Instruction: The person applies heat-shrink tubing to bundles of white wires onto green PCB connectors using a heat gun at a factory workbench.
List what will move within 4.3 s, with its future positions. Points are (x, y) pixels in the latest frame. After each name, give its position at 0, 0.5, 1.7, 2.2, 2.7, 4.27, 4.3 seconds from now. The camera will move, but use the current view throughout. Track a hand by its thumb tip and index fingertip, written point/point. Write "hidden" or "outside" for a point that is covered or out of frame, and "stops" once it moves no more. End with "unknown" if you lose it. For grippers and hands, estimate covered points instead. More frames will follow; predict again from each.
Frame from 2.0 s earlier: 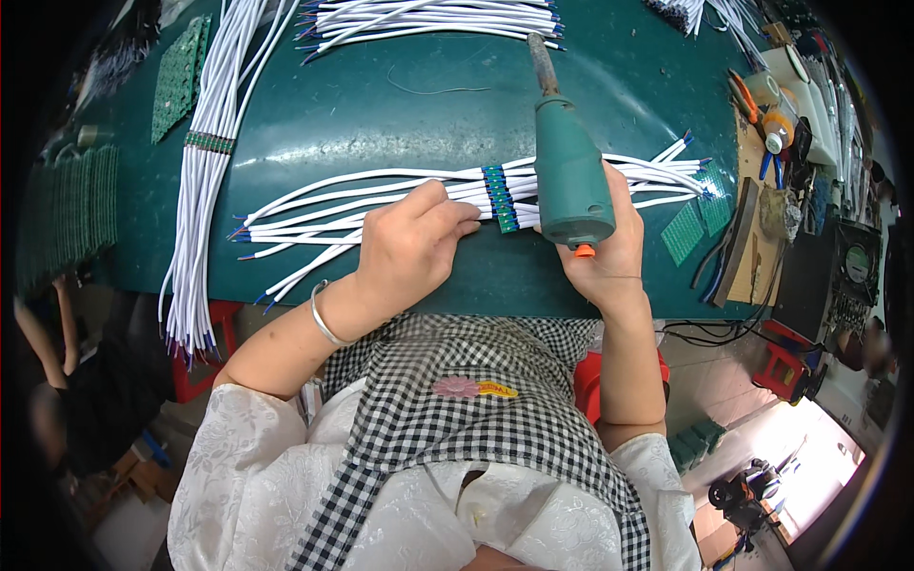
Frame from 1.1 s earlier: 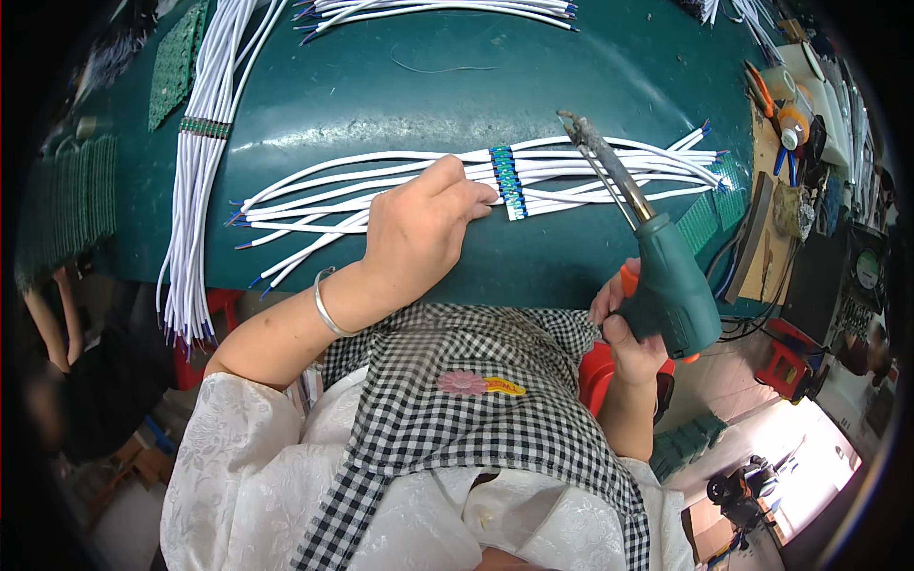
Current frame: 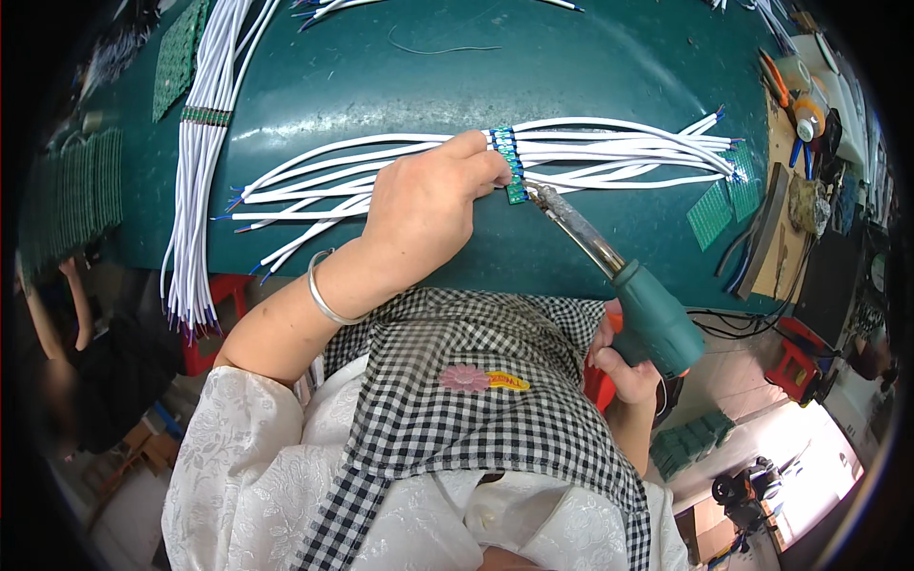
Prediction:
green soldering gun: (648, 304) (640, 295) (668, 305) (680, 299) (707, 292) (554, 115) (554, 114)
left hand: (486, 185)/(498, 176) (485, 184)/(494, 177) (484, 181)/(495, 173) (485, 186)/(496, 178) (477, 197)/(476, 181) (450, 213)/(455, 199) (451, 212)/(457, 198)
right hand: (591, 362)/(612, 301) (586, 346)/(605, 305) (605, 352)/(630, 289) (610, 350)/(639, 275) (633, 338)/(670, 266) (561, 187)/(584, 117) (561, 188)/(584, 117)

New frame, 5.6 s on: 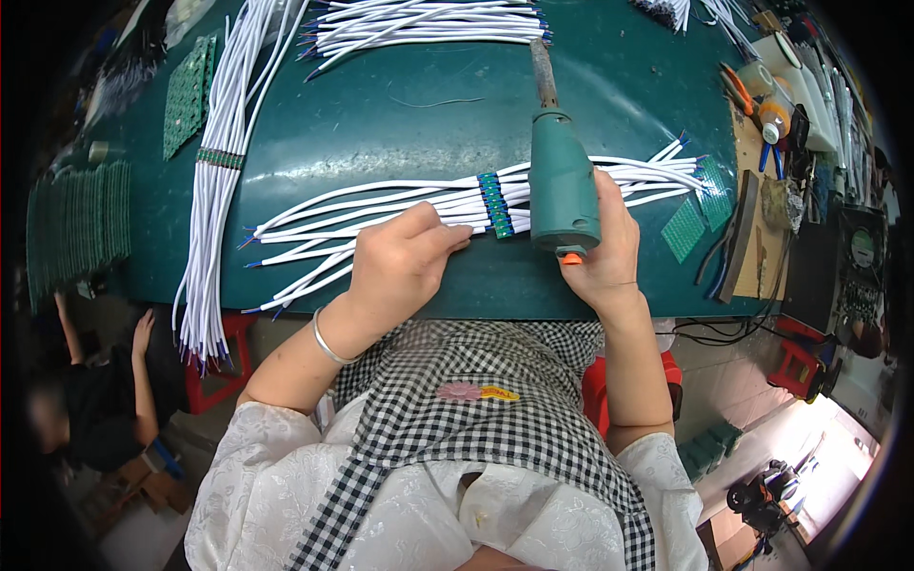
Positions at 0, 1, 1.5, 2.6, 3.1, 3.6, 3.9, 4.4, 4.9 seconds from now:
green soldering gun: (560, 168) (573, 165) (578, 175) (626, 316) (621, 325) (670, 319) (674, 278) (573, 167) (547, 174)
left hand: (457, 241)/(466, 234) (460, 240)/(481, 224) (464, 241)/(485, 226) (464, 235)/(489, 224) unknown
right hand: (554, 230)/(575, 166) (547, 227)/(579, 167) (554, 232)/(584, 181) (585, 375)/(601, 328) (580, 367)/(592, 350) (608, 371)/(633, 302) (593, 321)/(626, 261) (554, 226)/(572, 178) (551, 229)/(568, 171)

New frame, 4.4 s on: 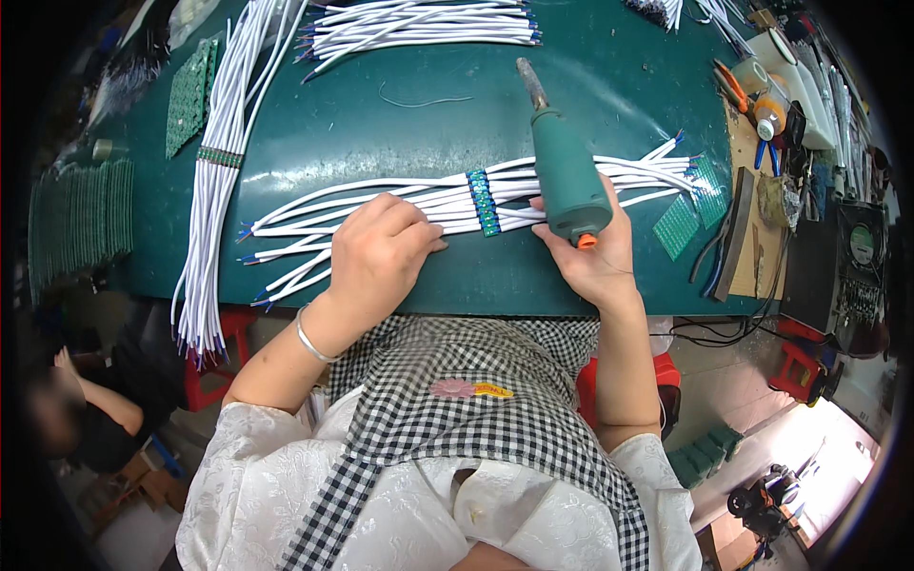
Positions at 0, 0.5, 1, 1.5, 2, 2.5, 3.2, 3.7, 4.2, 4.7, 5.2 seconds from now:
green soldering gun: (563, 164) (537, 171) (585, 166) (551, 170) (532, 162) stops
single white wire: hidden hidden (426, 28) (323, 171) (354, 256) stops
left hand: (437, 239)/(435, 230) (439, 51)/(435, 44) (506, 20)/(501, 12) (460, 161)/(488, 149) (455, 246)/(460, 236) (453, 244)/(459, 233) (454, 244)/(462, 233) (447, 244)/(455, 231) (449, 244)/(455, 233) stops
right hand: (545, 223)/(562, 174) (542, 226)/(557, 167) (548, 216)/(580, 173) (533, 225)/(568, 168) (534, 224)/(549, 160) stops

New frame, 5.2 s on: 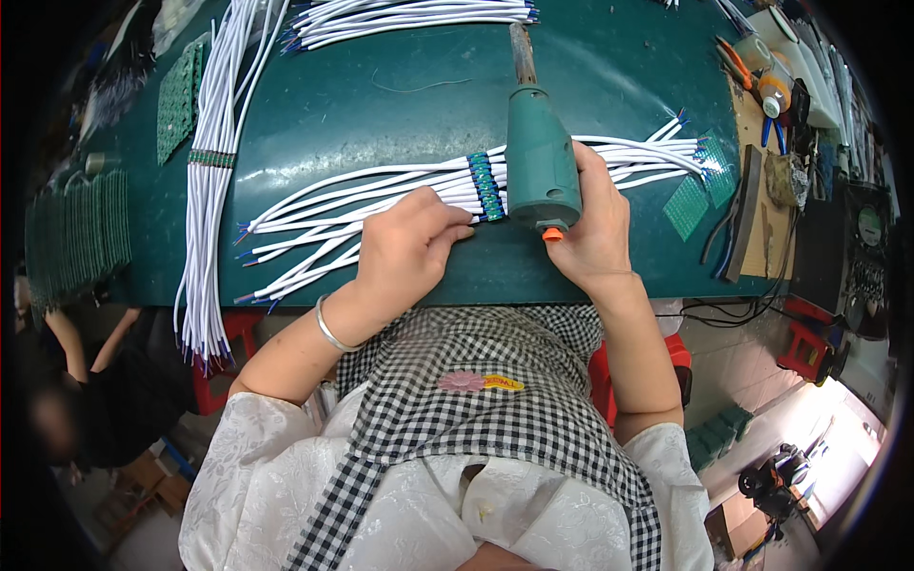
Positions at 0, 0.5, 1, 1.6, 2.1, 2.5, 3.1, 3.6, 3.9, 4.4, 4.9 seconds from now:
green soldering gun: (541, 146) (546, 149) (624, 205) (646, 315) (633, 318) (630, 316) (628, 315) (626, 308) (626, 310) (672, 302) (710, 299)
left hand: (460, 230)/(465, 218) (470, 232)/(475, 219) (473, 229)/(483, 218) (473, 230)/(480, 221) (474, 228)/(485, 215) (471, 227)/(482, 214) (471, 228)/(483, 215) (471, 226)/(482, 213) (473, 227)/(483, 214) (473, 226)/(483, 215) (461, 233)/(464, 217)
right hand: (544, 210)/(557, 145) (549, 214)/(561, 147) (560, 254)/(590, 206) (596, 382)/(611, 312) (586, 374)/(597, 340) (584, 372)/(595, 338) (580, 372)/(596, 323) (585, 360)/(595, 336) (588, 366)/(597, 332) (623, 364)/(629, 287) (659, 357)/(671, 279)

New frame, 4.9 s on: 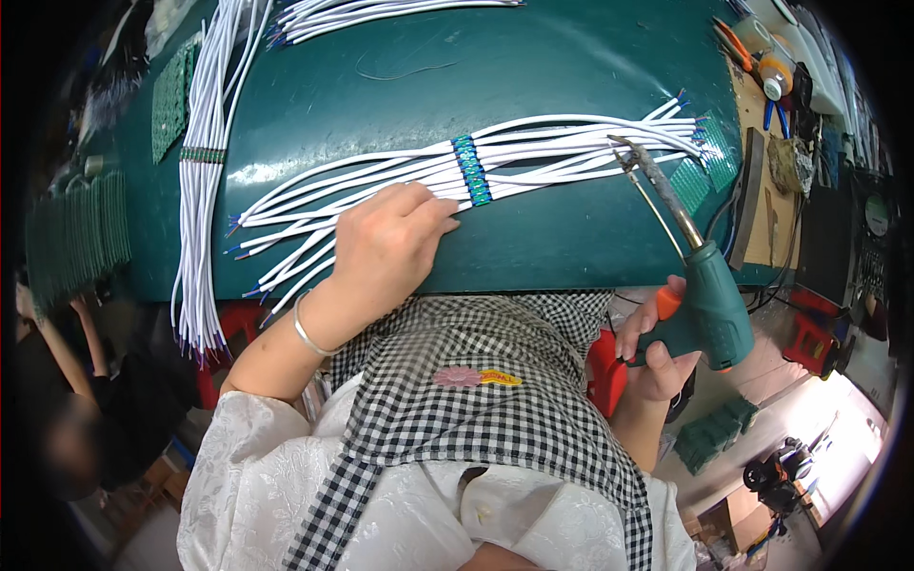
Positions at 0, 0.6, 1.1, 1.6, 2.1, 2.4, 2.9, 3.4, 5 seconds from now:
green soldering gun: (711, 288) (785, 366) (787, 361) (782, 322) (621, 219) (606, 227) (612, 229) (599, 242) (592, 250)
white wire bundle with green PCB strip: (471, 170) (464, 199) outside (422, 133) (407, 155) (412, 160) (414, 167) stops
left hand: (449, 221)/(451, 205) (564, 184)/(582, 132) unknown
right hand: (656, 350)/(671, 267) (734, 384)/(764, 333) (740, 374)/(773, 331) (721, 351)/(758, 282) (583, 310)/(599, 208) (567, 308)/(573, 234) (570, 306)/(570, 241) (560, 309)/(561, 263) (546, 303)/(555, 287)

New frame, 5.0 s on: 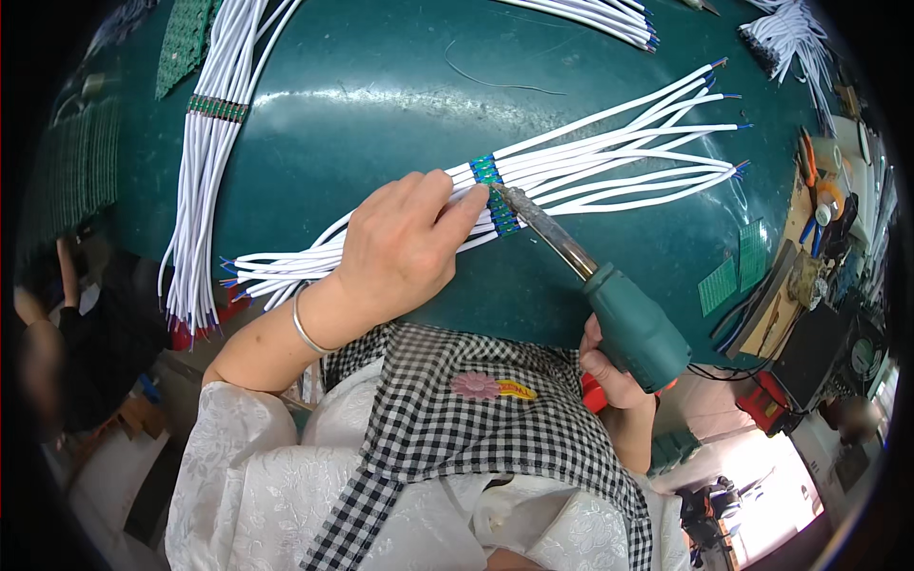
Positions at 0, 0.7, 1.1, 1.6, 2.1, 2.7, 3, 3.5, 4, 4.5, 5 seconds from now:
green soldering gun: (627, 313) (670, 315) (710, 310) (805, 359) (788, 364) (779, 384) (738, 358) (741, 350) (756, 424) (765, 423) (768, 443)
white wire bundle with green PCB strip: (494, 194) (490, 194) (503, 192) (486, 188) (492, 186) (514, 207) (511, 207) (527, 228) (497, 200) (725, 236) (490, 212)
left hand: (445, 214)/(484, 186) (451, 217)/(473, 191) (433, 206)/(485, 183) (423, 190)/(445, 164) (448, 233)/(424, 171) (469, 267)/(496, 227) (470, 236)/(464, 225) (518, 179)/(545, 173) (599, 199)/(603, 196) unknown
right hand: (573, 350)/(584, 336) (614, 377)/(625, 296) (653, 360)/(670, 289) (786, 351)/(796, 342) (760, 365)/(777, 340) (736, 390)/(762, 349) (679, 390)/(714, 327) (673, 388)/(708, 318) (718, 430)/(743, 396) (731, 427)/(755, 394) (725, 448)/(758, 409)

